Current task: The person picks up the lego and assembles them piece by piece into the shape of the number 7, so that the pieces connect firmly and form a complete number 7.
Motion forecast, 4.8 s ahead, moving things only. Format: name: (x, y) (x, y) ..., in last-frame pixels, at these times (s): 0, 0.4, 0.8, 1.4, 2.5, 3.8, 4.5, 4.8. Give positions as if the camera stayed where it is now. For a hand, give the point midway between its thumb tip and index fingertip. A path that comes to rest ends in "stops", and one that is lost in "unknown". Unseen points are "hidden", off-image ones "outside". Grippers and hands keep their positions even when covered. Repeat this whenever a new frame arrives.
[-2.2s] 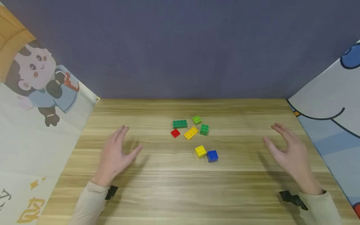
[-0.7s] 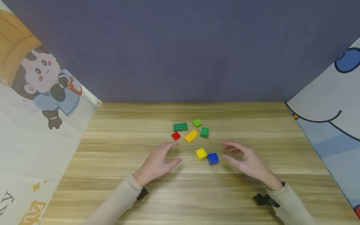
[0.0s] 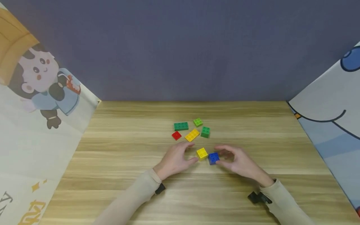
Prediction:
blue square lego brick: (214, 159) (214, 159) (213, 159) (214, 159) (216, 155) (210, 151) (205, 150) (204, 150)
right hand: (217, 157) (216, 158) (216, 158) (217, 159) (220, 157) (213, 151) (207, 151) (206, 151)

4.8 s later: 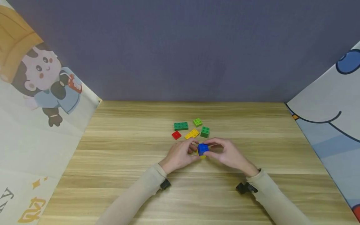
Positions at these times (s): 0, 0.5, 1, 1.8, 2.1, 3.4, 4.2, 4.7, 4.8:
right hand: (205, 150) (204, 151) (204, 151) (205, 150) (205, 150) (207, 148) (213, 134) stops

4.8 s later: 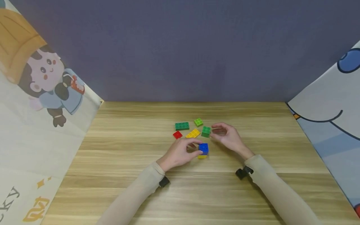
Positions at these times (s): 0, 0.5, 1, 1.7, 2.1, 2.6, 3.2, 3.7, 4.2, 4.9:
yellow square lego brick: (202, 157) (202, 157) (203, 155) (204, 152) (204, 152) (205, 152) (205, 149) stops
blue square lego brick: (204, 149) (203, 149) (204, 147) (205, 144) (205, 144) (205, 144) (206, 141) (206, 142) stops
green square lego brick: (206, 131) (206, 131) (206, 130) (207, 127) (208, 127) (210, 128) (213, 127) (212, 130) (210, 135) (210, 135)
left hand: (205, 149) (204, 149) (205, 147) (206, 144) (206, 144) (206, 144) (207, 141) stops

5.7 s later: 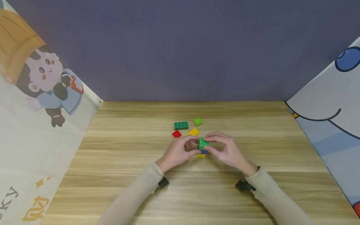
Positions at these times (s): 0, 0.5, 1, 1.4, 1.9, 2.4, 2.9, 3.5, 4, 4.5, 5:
left hand: (202, 148) (203, 147) (204, 144) (204, 144) (204, 144) (204, 143) (198, 138) stops

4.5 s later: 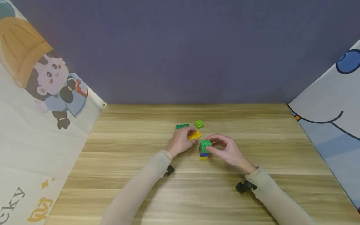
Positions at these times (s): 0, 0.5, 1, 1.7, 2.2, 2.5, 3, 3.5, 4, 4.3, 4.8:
long yellow lego plate: (195, 136) (195, 136) (196, 136) (196, 134) (195, 132) (196, 132) (197, 137) (200, 142) (203, 143) stops
left hand: (198, 136) (198, 137) (198, 137) (197, 135) (196, 134) (197, 135) (197, 142) (200, 146) (203, 149) stops

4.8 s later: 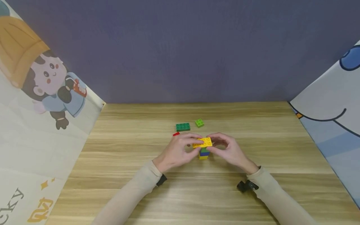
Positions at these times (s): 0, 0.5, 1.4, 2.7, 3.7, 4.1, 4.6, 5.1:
left hand: (204, 147) (205, 148) (205, 147) (198, 141) (191, 142) (181, 139) stops

